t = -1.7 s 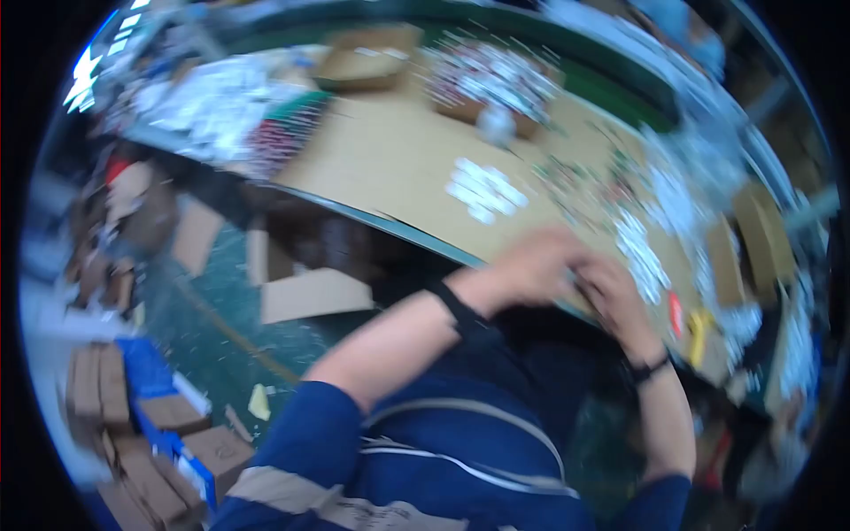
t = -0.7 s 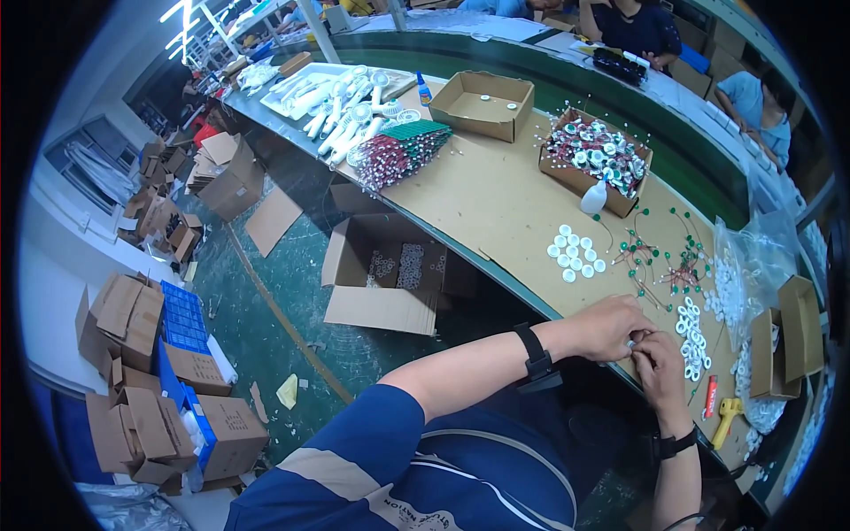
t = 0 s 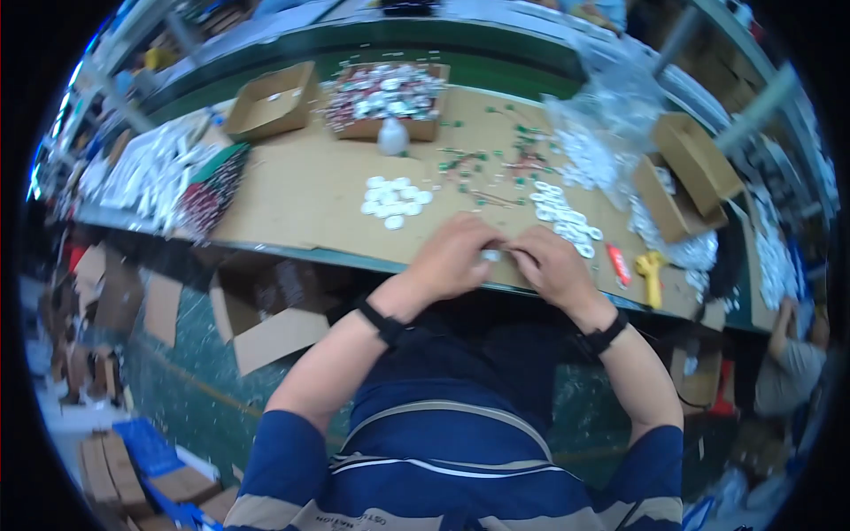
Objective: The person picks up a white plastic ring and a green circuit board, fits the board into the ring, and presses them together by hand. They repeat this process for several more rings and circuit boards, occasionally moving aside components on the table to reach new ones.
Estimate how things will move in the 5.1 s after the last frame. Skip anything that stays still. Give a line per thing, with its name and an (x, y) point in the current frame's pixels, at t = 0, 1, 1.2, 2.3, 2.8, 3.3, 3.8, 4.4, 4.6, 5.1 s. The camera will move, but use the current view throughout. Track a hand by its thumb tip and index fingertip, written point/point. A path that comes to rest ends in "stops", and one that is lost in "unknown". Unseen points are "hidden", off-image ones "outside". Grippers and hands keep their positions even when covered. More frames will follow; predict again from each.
white plastic ring: (490, 255) hidden hidden (507, 250) (504, 257) stops
small translucent disc: hidden hidden hidden hidden hidden (528, 258) (526, 258) (526, 260) (524, 256) (508, 262)
left hand: (486, 260)/(500, 244) (530, 252)/(555, 222) (549, 239)/(576, 206) (488, 269)/(506, 243) (501, 267)/(502, 250) (496, 264)/(508, 246) (499, 265)/(507, 250) (498, 265)/(506, 245) (497, 263)/(513, 234) (499, 263)/(520, 231)
right hand: (516, 256)/(511, 247) (577, 203)/(570, 200) (571, 198)/(565, 194) (539, 270)/(535, 264) (527, 264)/(521, 252) (535, 265)/(527, 249) (530, 266)/(528, 251) (530, 266)/(526, 250) (526, 263)/(524, 250) (514, 264)/(507, 252)

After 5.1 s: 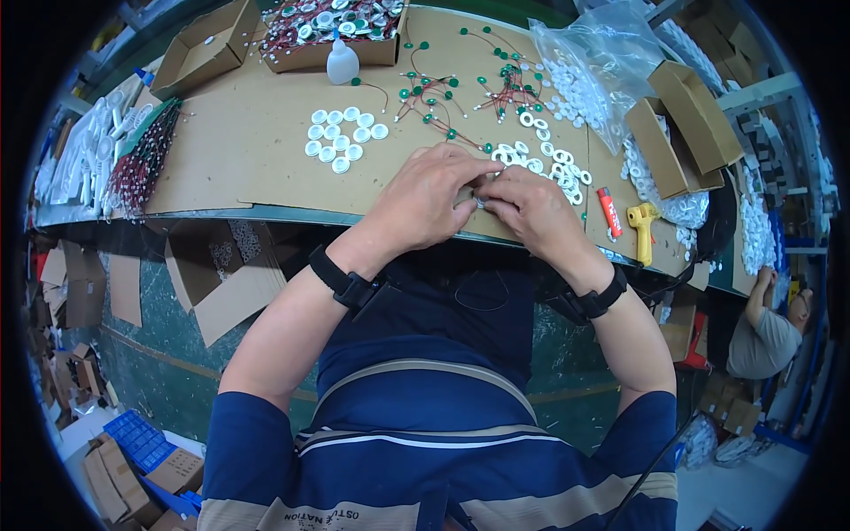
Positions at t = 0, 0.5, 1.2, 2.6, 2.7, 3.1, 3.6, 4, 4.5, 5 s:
white plastic ring: (478, 202) (477, 195) hidden (399, 161) stops
left hand: (470, 204)/(495, 166) (471, 203)/(495, 169) (426, 171)/(438, 153) (468, 188)/(478, 175) (467, 186)/(476, 176) (468, 180)/(477, 167) (462, 183)/(478, 170) (465, 198)/(484, 180) (469, 201)/(486, 179) (474, 202)/(490, 179)
right hand: (487, 205)/(479, 190) (490, 204)/(481, 192) (566, 123)/(558, 104) (567, 139)/(557, 125) (555, 154)/(546, 140) (525, 205)/(518, 192) (519, 197)/(520, 186) (515, 193)/(517, 184) (527, 198)/(520, 184) (522, 205)/(518, 188)

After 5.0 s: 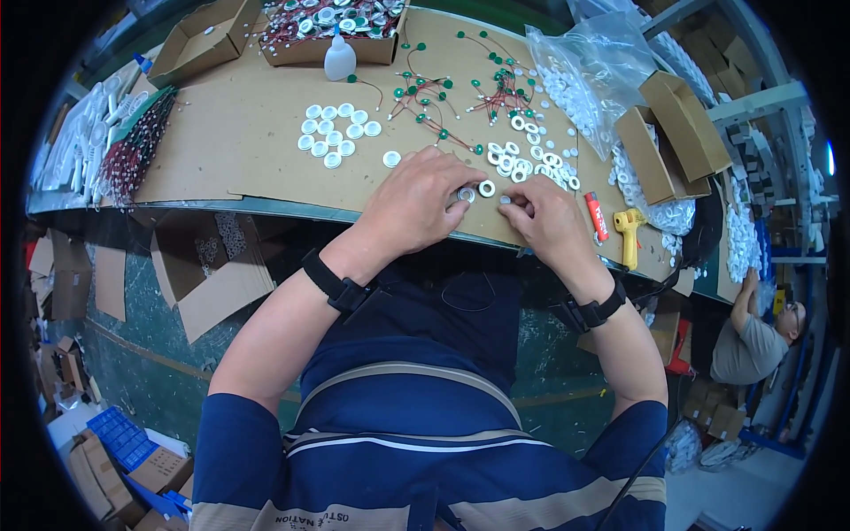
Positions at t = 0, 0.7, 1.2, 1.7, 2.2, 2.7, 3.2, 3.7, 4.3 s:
white plastic ring: (487, 189) (487, 189) (487, 189) (487, 189) (487, 189) hidden hidden hidden (468, 189)
small translucent disc: (505, 200) (504, 200) (472, 194) hidden hidden hidden hidden hidden hidden
left hand: (462, 203)/(480, 180) (461, 203)/(480, 178) (454, 201)/(479, 170) (455, 201)/(481, 168) (453, 202)/(472, 181) (473, 208)/(497, 197) (466, 208)/(480, 194) (466, 191)/(469, 180) (457, 196)/(474, 177)
right hand: (510, 207)/(506, 190) (508, 209)/(505, 191) (478, 199)/(471, 183) (476, 201)/(469, 187) (552, 150)/(547, 141) (556, 156)/(552, 143) (507, 209)/(500, 190) (507, 209)/(504, 198) (510, 202)/(506, 191)

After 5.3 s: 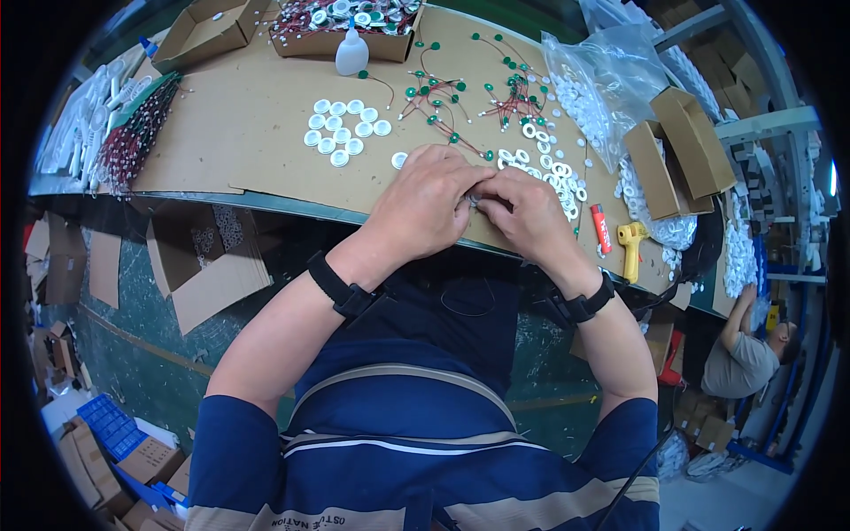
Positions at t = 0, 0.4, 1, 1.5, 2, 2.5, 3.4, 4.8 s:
left hand: (462, 200)/(490, 172) (463, 200)/(490, 170) (461, 201)/(489, 170) (461, 202)/(491, 169) (467, 206)/(493, 166) (467, 206)/(495, 165) (466, 205)/(497, 167) (443, 176)/(463, 152)
right hand: (482, 204)/(475, 190) (484, 201)/(475, 188) (487, 204)/(473, 194) (490, 205)/(474, 196) (490, 206)/(477, 198) (489, 209)/(475, 201) (503, 218)/(478, 200) (584, 163)/(582, 156)

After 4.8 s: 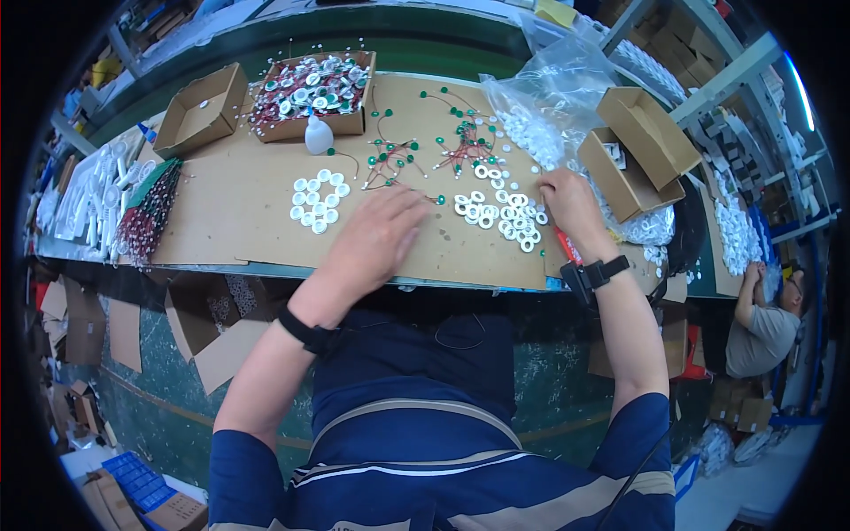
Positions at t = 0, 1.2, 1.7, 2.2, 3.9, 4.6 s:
small translucent disc: hidden hidden (475, 245) (477, 246) (445, 249) hidden
left hand: (410, 232)/(422, 207) (448, 244)/(455, 234) (426, 243)/(440, 232) (424, 248)/(448, 220) (436, 258)/(453, 218) (436, 256)/(450, 219)
right hand: (542, 187)/(540, 181) (494, 253)/(477, 237) (485, 253)/(476, 234) (480, 253)/(477, 238) (454, 251)/(443, 240) (455, 251)/(439, 244)

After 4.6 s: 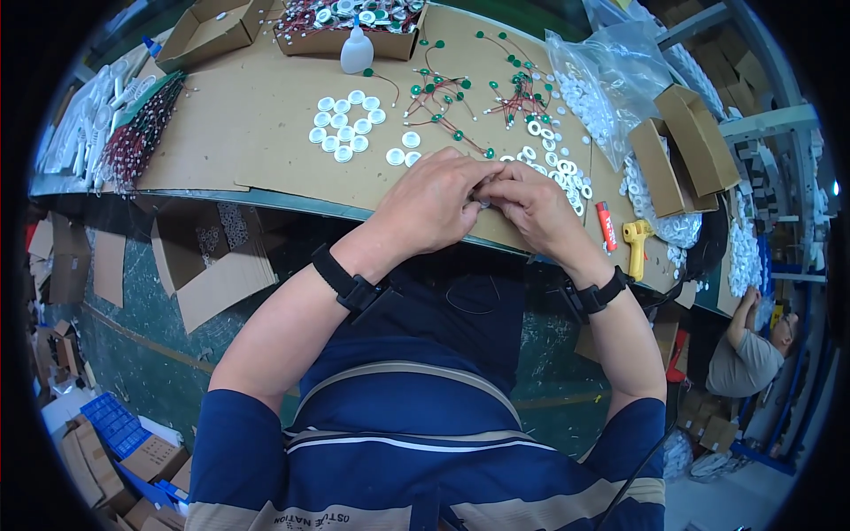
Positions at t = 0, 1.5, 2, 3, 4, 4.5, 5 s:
white plastic ring: (479, 200) hidden hidden (418, 154) stops
left hand: (472, 206)/(495, 169) (454, 181)/(460, 172) (464, 183)/(474, 165) (506, 228)/(525, 186) stops
right hand: (492, 205)/(477, 193) (581, 152)/(576, 143) (577, 150)/(570, 146) (568, 135)/(565, 124) (572, 134)/(563, 126) (543, 91)/(528, 82) (555, 96)/(546, 92)

